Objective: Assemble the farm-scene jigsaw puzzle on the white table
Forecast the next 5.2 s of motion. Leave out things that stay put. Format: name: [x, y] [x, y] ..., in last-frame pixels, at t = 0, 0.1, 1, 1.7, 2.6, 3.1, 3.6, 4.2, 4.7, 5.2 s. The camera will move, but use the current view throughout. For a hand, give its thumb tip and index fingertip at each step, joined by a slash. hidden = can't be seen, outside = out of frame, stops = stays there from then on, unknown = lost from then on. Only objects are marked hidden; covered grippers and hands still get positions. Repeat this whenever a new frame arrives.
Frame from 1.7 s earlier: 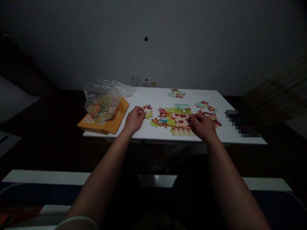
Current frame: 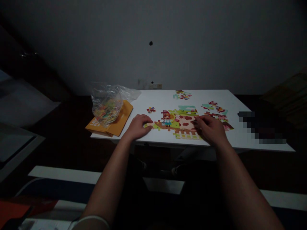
red-brown and white puzzle piece: [151, 110] [151, 110] [151, 110] [151, 110] [151, 113] [150, 113] [151, 115] [151, 117] stops
left hand: [151, 127]/[153, 124] [151, 127]/[153, 124] [152, 126]/[153, 124] [147, 115]/[149, 114] [151, 114]/[150, 111] [151, 116]/[151, 111] unknown

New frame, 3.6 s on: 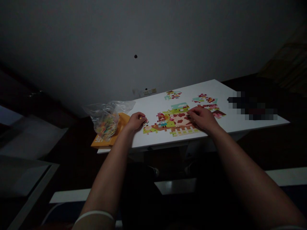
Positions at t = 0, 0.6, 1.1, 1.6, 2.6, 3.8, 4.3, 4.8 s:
pink and brown corner puzzle piece: [219, 114] [219, 114] [219, 114] [219, 114] [219, 114] [216, 112] [163, 133] [153, 135]

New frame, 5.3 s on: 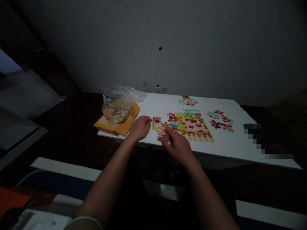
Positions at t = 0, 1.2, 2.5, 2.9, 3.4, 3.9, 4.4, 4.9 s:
pink and brown corner puzzle piece: [163, 135] [178, 135] [177, 137] [166, 138] [156, 135] stops
left hand: [149, 123]/[152, 121] [150, 122]/[153, 121] [177, 141]/[178, 135] [167, 142]/[165, 135] [154, 137]/[155, 128] [156, 135]/[157, 131] [157, 138]/[159, 134] [158, 150]/[158, 135]
right hand: [163, 139]/[163, 130] [173, 135]/[182, 137] [195, 131]/[194, 133] stops

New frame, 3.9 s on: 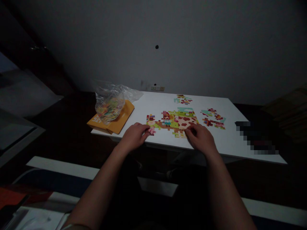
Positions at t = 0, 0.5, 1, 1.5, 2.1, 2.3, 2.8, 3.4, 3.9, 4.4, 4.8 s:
pink and green puzzle piece: [219, 126] [219, 126] [219, 126] [219, 126] [220, 125] [220, 124] [221, 124] [186, 135] [183, 137] [180, 138] [168, 131]
left hand: [149, 133]/[151, 129] [150, 136]/[152, 132] [152, 147]/[152, 133] [151, 146]/[152, 132] [159, 117]/[157, 110] [159, 115]/[157, 109] [156, 114]/[156, 114] stops
right hand: [187, 129]/[187, 132] [187, 129]/[187, 132] [188, 130]/[187, 132] [188, 129]/[188, 132] [187, 129]/[187, 130] [189, 128]/[187, 128] [221, 128]/[216, 120] [188, 124]/[188, 126] [187, 148]/[179, 135] [175, 137]/[178, 130] [169, 127]/[169, 125]

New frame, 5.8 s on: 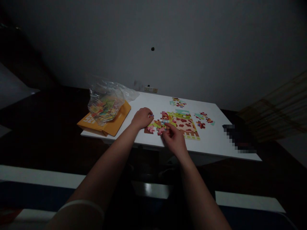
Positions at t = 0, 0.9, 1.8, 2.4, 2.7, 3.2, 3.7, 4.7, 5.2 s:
pink and green puzzle piece: [162, 131] [157, 131] [155, 130] [159, 131] stops
right hand: [163, 132]/[163, 125] [161, 132]/[162, 130] [149, 140]/[153, 128] [196, 123]/[193, 118] [199, 125]/[198, 122] [201, 127]/[202, 123] [218, 126]/[214, 123] [206, 126]/[203, 127] [219, 128]/[217, 124]

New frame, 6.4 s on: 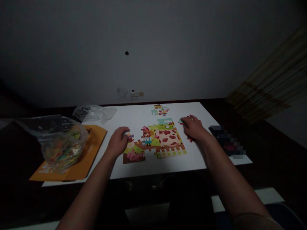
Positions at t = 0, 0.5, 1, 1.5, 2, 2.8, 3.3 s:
light teal puzzle piece: [182, 121] [160, 121] [138, 132] [139, 131] [139, 127] [149, 122] [149, 123]
left hand: [126, 135]/[129, 131] [127, 136]/[130, 131] [132, 137]/[135, 132] [136, 136]/[139, 135] [138, 131]/[142, 126] [147, 120]/[149, 119] [148, 120]/[149, 119]
right hand: [185, 126]/[180, 119] [159, 123]/[158, 119] [146, 122]/[143, 123] [148, 123]/[144, 125] [158, 111]/[155, 112] [161, 108]/[160, 109] [158, 109]/[156, 111]

